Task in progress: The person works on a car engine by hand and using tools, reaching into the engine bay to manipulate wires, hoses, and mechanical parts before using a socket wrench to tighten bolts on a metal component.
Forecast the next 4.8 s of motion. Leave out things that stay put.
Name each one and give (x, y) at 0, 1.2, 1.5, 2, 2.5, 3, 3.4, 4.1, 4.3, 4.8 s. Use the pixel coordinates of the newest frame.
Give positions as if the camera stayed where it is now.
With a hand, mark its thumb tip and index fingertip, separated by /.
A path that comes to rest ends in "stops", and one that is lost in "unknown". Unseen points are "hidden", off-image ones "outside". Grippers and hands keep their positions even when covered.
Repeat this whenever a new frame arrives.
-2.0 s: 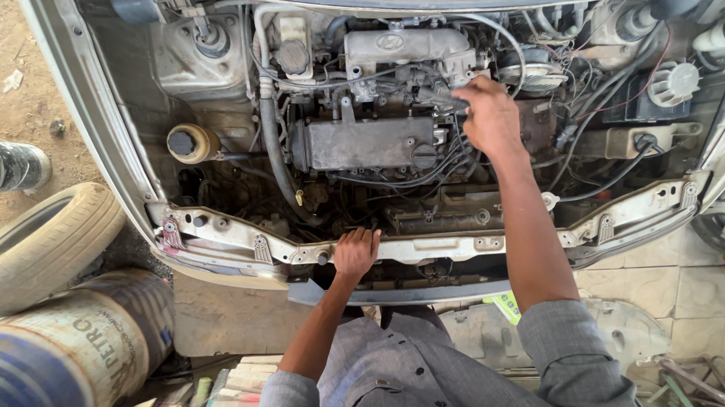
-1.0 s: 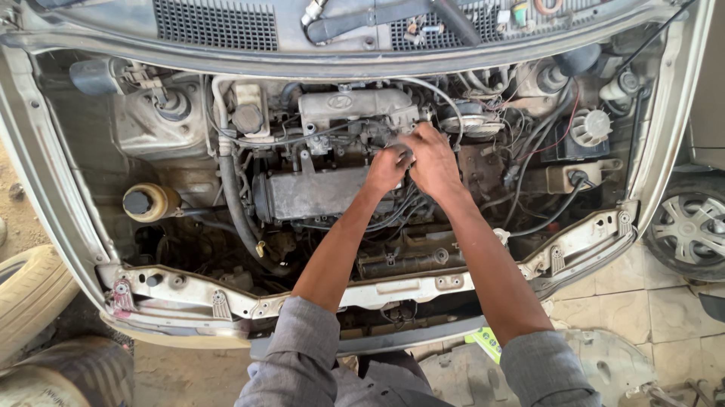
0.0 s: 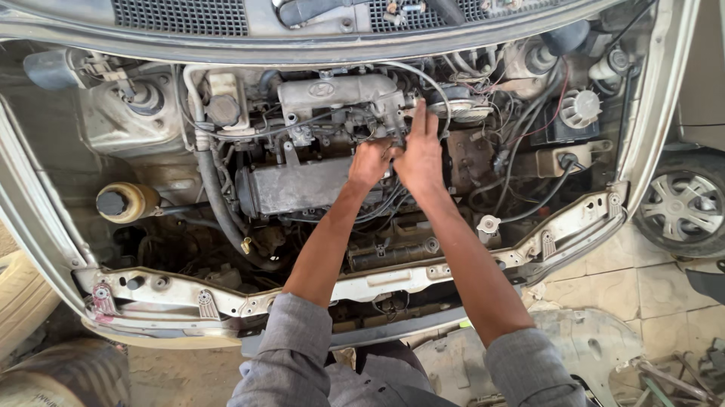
T-handle socket wrench: (394, 142) (388, 136) (380, 137) (385, 137) (389, 142) (393, 143) (389, 141) (364, 153) (331, 178) (262, 283)
left hand: (394, 149)/(392, 141) (397, 148)/(396, 142) (391, 144)/(385, 149) (399, 149)/(402, 136) (394, 147)/(395, 139) (400, 150)/(401, 146) (395, 148)/(392, 144) (374, 155)/(373, 146) (352, 165)/(348, 157) (287, 260)/(287, 256)
right hand: (398, 153)/(419, 108) (398, 146)/(391, 131) (394, 135)/(404, 111) (395, 147)/(362, 116) (418, 147)/(392, 137) (399, 136)/(416, 118) (397, 132)/(394, 111) (401, 143)/(396, 141) (382, 157)/(384, 160) (370, 159)/(382, 155)

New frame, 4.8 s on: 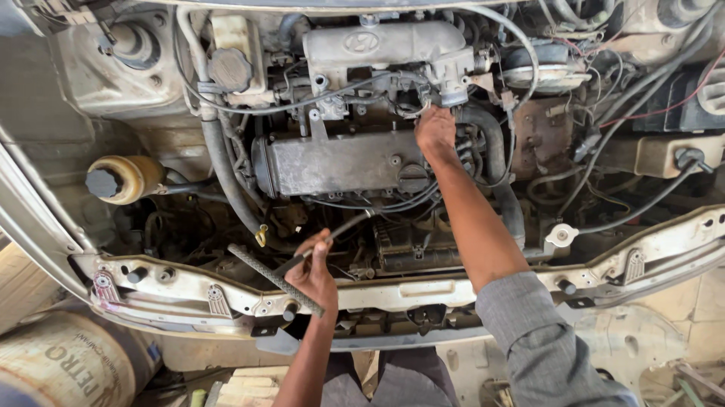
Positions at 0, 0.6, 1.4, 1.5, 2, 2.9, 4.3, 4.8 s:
T-handle socket wrench: (292, 267) (320, 259) (337, 255) (337, 254) (340, 254) (340, 260) (354, 258) (346, 257)
left hand: (321, 243)/(320, 237) (348, 243)/(348, 237) (360, 239)/(359, 233) (360, 238)/(360, 233) (363, 236)/(361, 231) (362, 240)/(360, 235) (371, 239)/(366, 233) (364, 238)/(363, 232)
right hand: (417, 118)/(432, 113) (424, 118)/(444, 118) (421, 113)/(448, 111) (421, 113)/(447, 110) (425, 112)/(445, 111) (422, 113)/(444, 110) outside (396, 127)/(395, 119)

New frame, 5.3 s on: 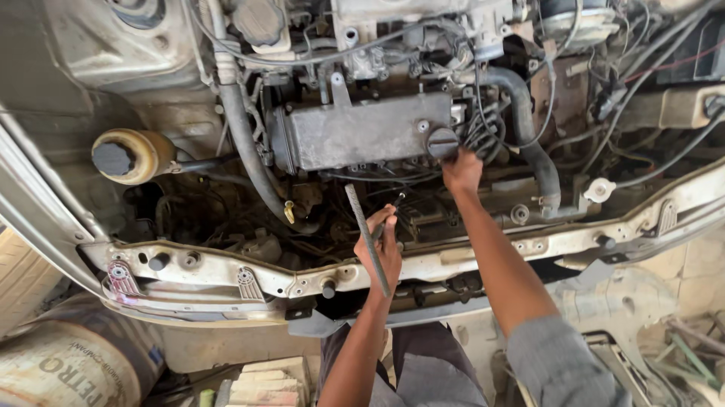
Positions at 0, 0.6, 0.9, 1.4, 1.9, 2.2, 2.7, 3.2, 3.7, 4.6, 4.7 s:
T-handle socket wrench: (373, 235) (372, 235) (371, 233) (464, 225) (500, 203) (500, 202) (477, 196) (480, 181) stops
left hand: (391, 218)/(390, 210) (392, 218)/(392, 211) (392, 216)/(392, 209) (446, 226)/(451, 212) (477, 203)/(487, 187) (476, 202)/(487, 187) (470, 191)/(479, 178) (460, 171)/(464, 160) (459, 178)/(475, 159) (463, 178)/(474, 164) (463, 174)/(473, 160)
right hand: (445, 160)/(451, 155) (450, 153)/(455, 149) (449, 154)/(454, 148) (464, 235)/(466, 210) (497, 204)/(498, 197) (499, 204)/(501, 194) (495, 205)/(491, 187) (477, 189)/(551, 164) (498, 184)/(524, 167) (488, 194)/(482, 171) (491, 192)/(494, 179)

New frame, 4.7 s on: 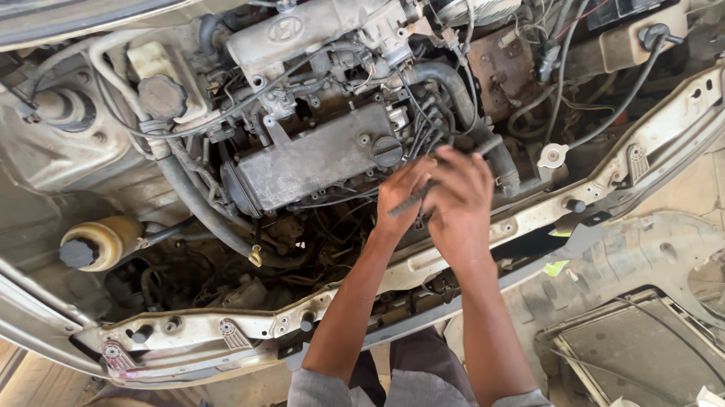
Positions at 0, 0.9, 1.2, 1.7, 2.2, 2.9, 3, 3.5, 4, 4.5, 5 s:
right hand: (442, 193)/(437, 182) (449, 192)/(440, 160) (441, 182)/(475, 149) (444, 183)/(466, 149) (447, 181)/(499, 136) (446, 193)/(427, 177) (448, 190)/(439, 183) (445, 192)/(429, 168) (445, 197)/(431, 180) (442, 194)/(429, 182) (443, 189)/(424, 172)

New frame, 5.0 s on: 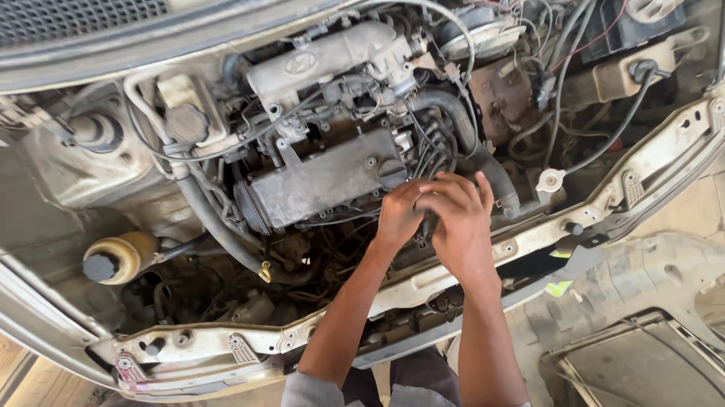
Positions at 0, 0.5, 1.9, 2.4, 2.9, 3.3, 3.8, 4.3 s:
T-handle socket wrench: (431, 203) (427, 200) (318, 261) (328, 257) stops
left hand: (425, 199)/(430, 184) (431, 189)/(430, 182) (339, 255)/(347, 252) (347, 251)/(354, 251) (348, 251)/(355, 252) (349, 252)/(356, 251) stops
right hand: (446, 213)/(428, 198) (436, 201)/(436, 185) (401, 171)/(409, 168) stops

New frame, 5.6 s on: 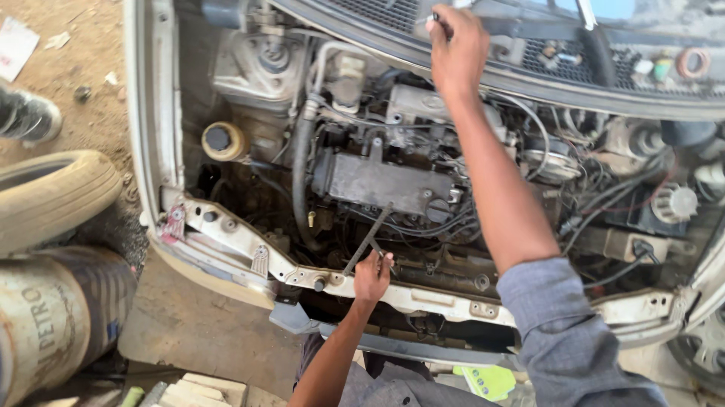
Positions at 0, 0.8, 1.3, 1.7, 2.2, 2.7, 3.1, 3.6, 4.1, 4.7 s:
T-handle socket wrench: (374, 243) (375, 244) (430, 260) (424, 250) (427, 249) (419, 251) (419, 250) (420, 249) (411, 254) (425, 238)
left hand: (390, 254)/(386, 256) (388, 260)/(388, 259) (419, 263)/(423, 256) (417, 255)/(423, 243) (414, 250)/(423, 244) (412, 252)/(419, 244) (412, 253)/(420, 245) (409, 252)/(419, 243) (415, 244)/(422, 235) (416, 240)/(423, 231)
right hand: (431, 27)/(437, 14) (381, 239)/(399, 226) (422, 278)/(430, 272) (417, 265)/(425, 262) (414, 260)/(424, 258) (411, 265)/(419, 260) (411, 266)/(418, 261) (409, 264)/(418, 260) (419, 257)/(407, 239) (415, 253)/(427, 245)

